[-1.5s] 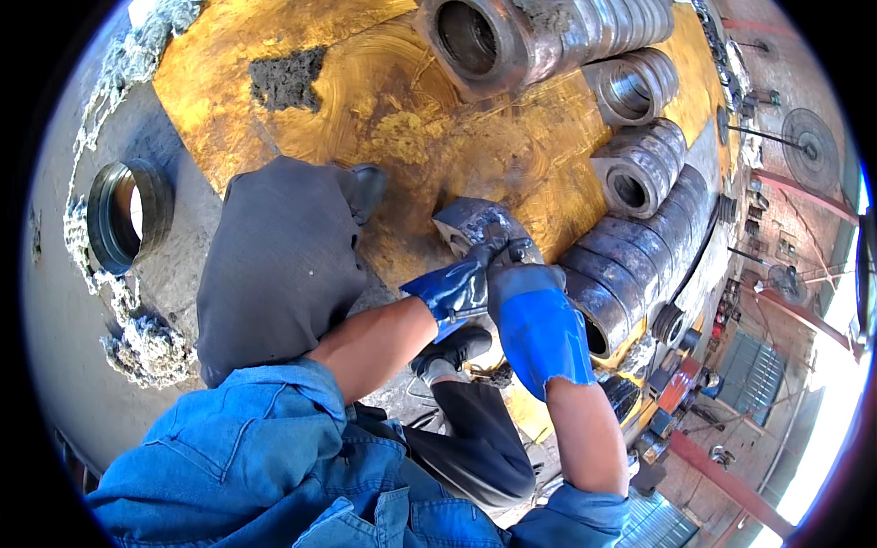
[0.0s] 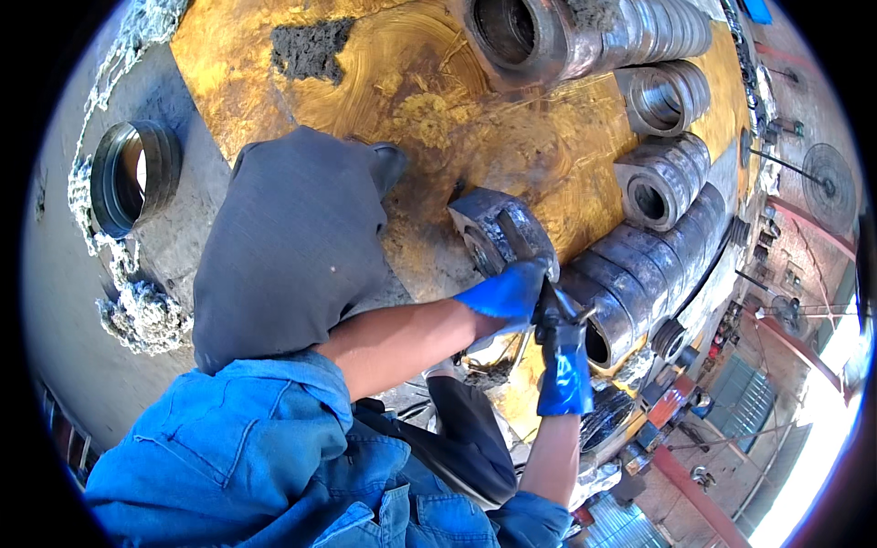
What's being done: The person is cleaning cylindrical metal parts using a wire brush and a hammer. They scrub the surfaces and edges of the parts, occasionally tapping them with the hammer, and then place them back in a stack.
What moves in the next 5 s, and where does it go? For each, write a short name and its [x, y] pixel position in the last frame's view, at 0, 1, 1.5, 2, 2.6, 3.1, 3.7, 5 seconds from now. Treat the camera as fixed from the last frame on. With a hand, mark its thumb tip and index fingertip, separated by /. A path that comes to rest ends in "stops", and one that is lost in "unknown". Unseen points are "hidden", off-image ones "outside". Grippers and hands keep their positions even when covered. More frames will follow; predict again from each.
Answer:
cylindrical steel housing with square base: [499, 233] [499, 233] [499, 233] [499, 233] [499, 233] [513, 254] [512, 248] [495, 228]
metal T-handle wrench: [569, 314] [516, 340] [521, 350] [535, 349] [522, 335] [572, 371] [573, 354] [552, 339]
left hand: [550, 258]/[558, 272] [544, 280]/[560, 295] [548, 283]/[565, 296] [550, 269]/[571, 281] [536, 252]/[552, 261] [539, 317]/[525, 302] [536, 309]/[554, 302] [541, 311]/[546, 305]
right hand: [555, 306]/[552, 294] [541, 338]/[539, 310] [546, 344]/[548, 320] [567, 360]/[567, 345] [558, 328]/[552, 317] [558, 346]/[549, 344] [581, 342]/[571, 333] [577, 327]/[563, 301]

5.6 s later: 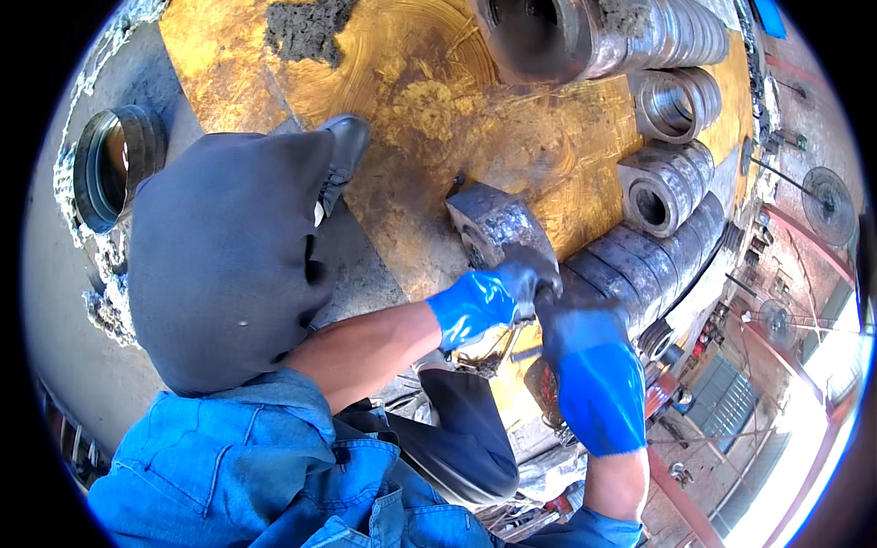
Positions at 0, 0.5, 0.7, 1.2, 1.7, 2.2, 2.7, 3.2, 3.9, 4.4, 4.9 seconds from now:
cylindrical steel housing with square base: [499, 229] [494, 219] [497, 221] [528, 271] [529, 315] [527, 298] [527, 262] stops
flat metal scraper blade: hidden hidden hidden [535, 290] [484, 295] [473, 241] [490, 274] [522, 300] [503, 267] [492, 269] [479, 243]
metal T-handle wrench: [536, 352] [527, 330] [527, 323] [495, 298] [463, 273] [431, 248] [441, 304] [451, 298] [465, 290] [438, 287] [426, 245]
left hand: [538, 293]/[548, 288] [532, 282]/[538, 274] [531, 279]/[535, 273] [521, 266]/[536, 234] [502, 271]/[502, 279] [437, 252]/[488, 238] [451, 290]/[496, 272] [497, 308]/[542, 290] [458, 288]/[491, 271] [455, 290]/[479, 261] [426, 243]/[469, 239]
right hand: [577, 353]/[562, 323] [569, 330]/[554, 297] [564, 323]/[549, 285] [527, 316]/[536, 294] [494, 310]/[489, 292] [542, 287]/[565, 283] [555, 262]/[564, 261] [554, 269]/[561, 269] stops

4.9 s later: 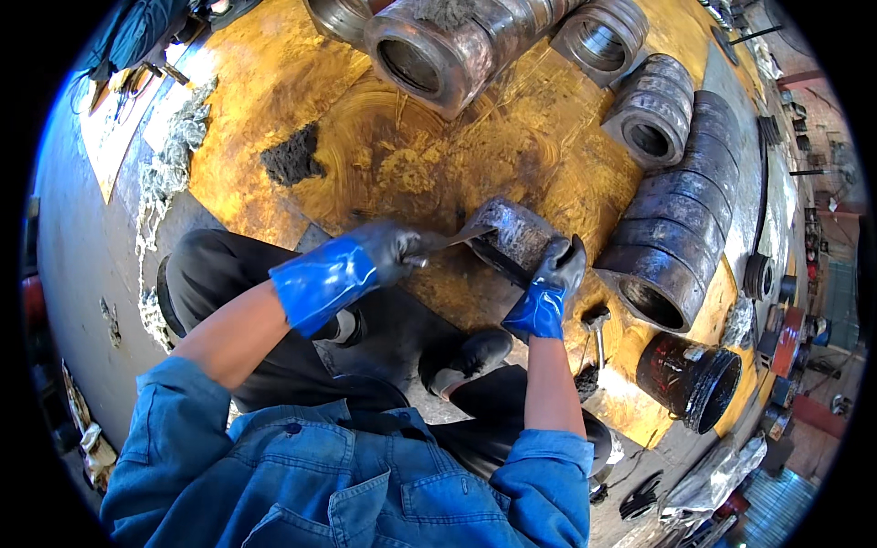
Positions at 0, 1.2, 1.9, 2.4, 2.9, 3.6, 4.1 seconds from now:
flat metal scraper blade: [454, 240] [480, 251] [479, 249] [466, 236] [475, 252] [470, 266] [470, 269]
metal T-handle wrench: [410, 259] [464, 294] [449, 280] [431, 259] [440, 299] [434, 308] [432, 308]
left hand: [407, 257]/[446, 240] [448, 282]/[477, 255] [445, 295]/[472, 264] [432, 275]/[458, 244] [428, 283]/[473, 252] [429, 298]/[476, 274] [426, 299]/[456, 277]

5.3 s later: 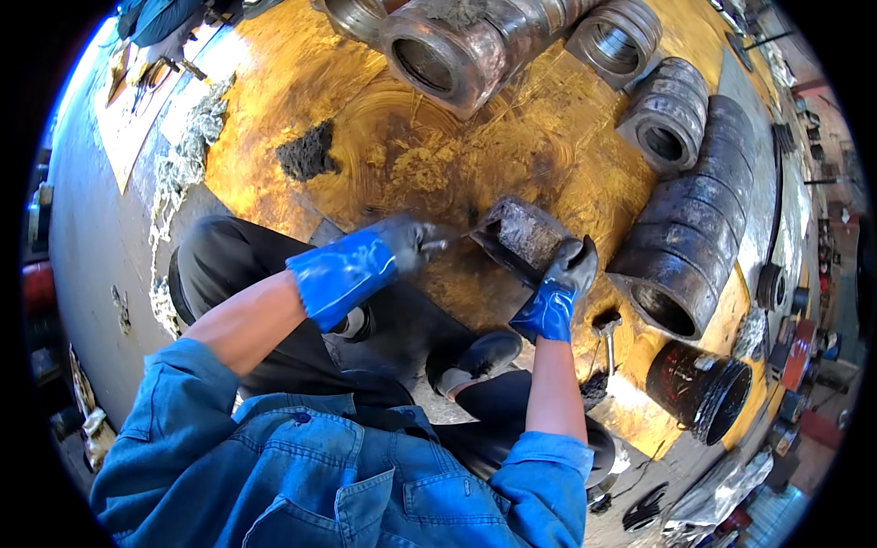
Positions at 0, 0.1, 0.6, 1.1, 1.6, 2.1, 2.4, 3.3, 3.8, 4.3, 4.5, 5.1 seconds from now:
flat metal scraper blade: [454, 236] [456, 232] [469, 225] [455, 190] [476, 187] [467, 186] [466, 191] [454, 198] [451, 204] [454, 200] [455, 198] [472, 196]
metal T-handle wrench: [425, 247] [420, 249] [443, 245] [438, 183] [441, 171] [437, 171] [433, 172] [427, 186] [425, 194] [423, 186] [428, 185] [443, 179]
left hand: [428, 250]/[431, 251] [431, 249]/[433, 248] [449, 241]/[457, 237] [438, 213]/[441, 211] [458, 181]/[449, 191] [446, 175]/[438, 184] [447, 179]/[441, 187] [436, 193]/[433, 199] [439, 201]/[435, 208] [442, 189]/[441, 198] [441, 197]/[434, 202] [453, 186]/[448, 192]

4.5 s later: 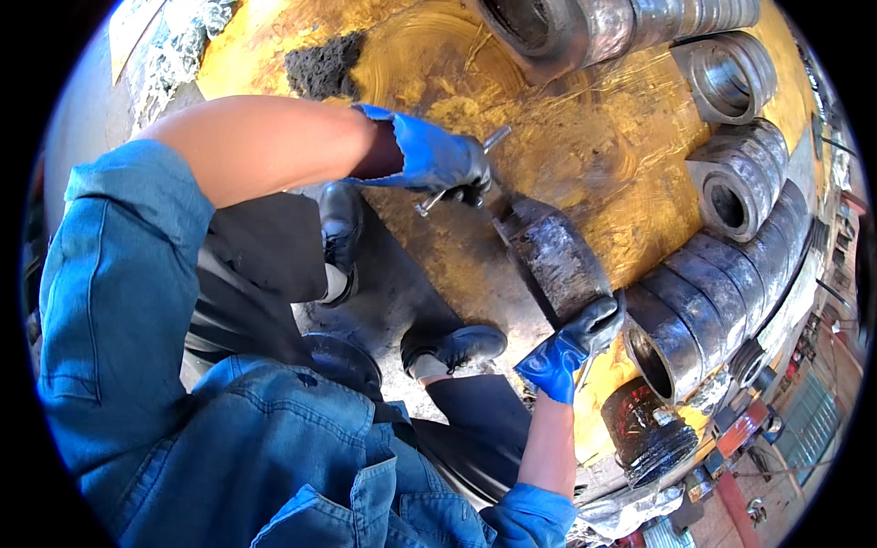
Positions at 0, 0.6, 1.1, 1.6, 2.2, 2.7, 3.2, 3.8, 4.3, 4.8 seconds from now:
flat metal scraper blade: [495, 199] [513, 192] [506, 184] [516, 185] [506, 173] [494, 188] [484, 194] stops
metal T-handle wrench: [466, 170] [485, 157] [486, 156] [488, 155] [472, 144] [455, 149] [447, 162] [457, 165] [458, 164] [456, 158]
left hand: [478, 191]/[466, 195] [495, 172]/[485, 175] [496, 178]/[483, 181] [501, 173]/[506, 169] [482, 162]/[491, 161] [474, 169]/[466, 174] [471, 175]/[466, 182] [476, 179]/[466, 188] [476, 184]/[469, 187] [455, 178]/[450, 173]

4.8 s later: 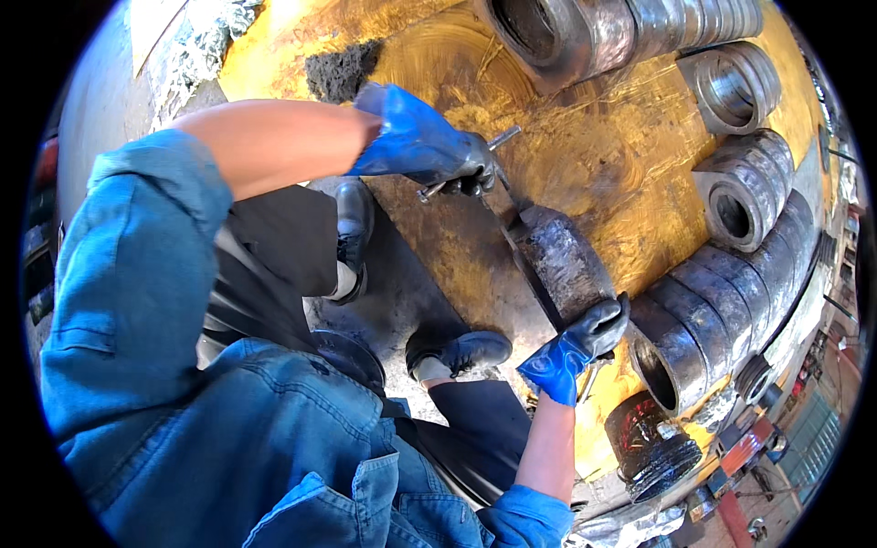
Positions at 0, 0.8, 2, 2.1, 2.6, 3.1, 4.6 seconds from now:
flat metal scraper blade: [500, 196] [513, 198] [517, 198] [527, 204] [537, 292] [584, 283] hidden
metal T-handle wrench: [471, 163] [486, 181] [487, 164] [493, 184] [532, 322] hidden hidden
left hand: [470, 182]/[465, 178] [486, 209]/[481, 200] [488, 205]/[506, 198] [498, 214]/[522, 201] [543, 324]/[534, 297] [582, 350]/[574, 347] [661, 254]/[664, 247]
right hand: [620, 305]/[626, 298] [620, 304]/[626, 299] [613, 301]/[622, 298] [613, 299]/[622, 295] [525, 340]/[556, 318] [575, 344]/[564, 325] [656, 264]/[650, 261]

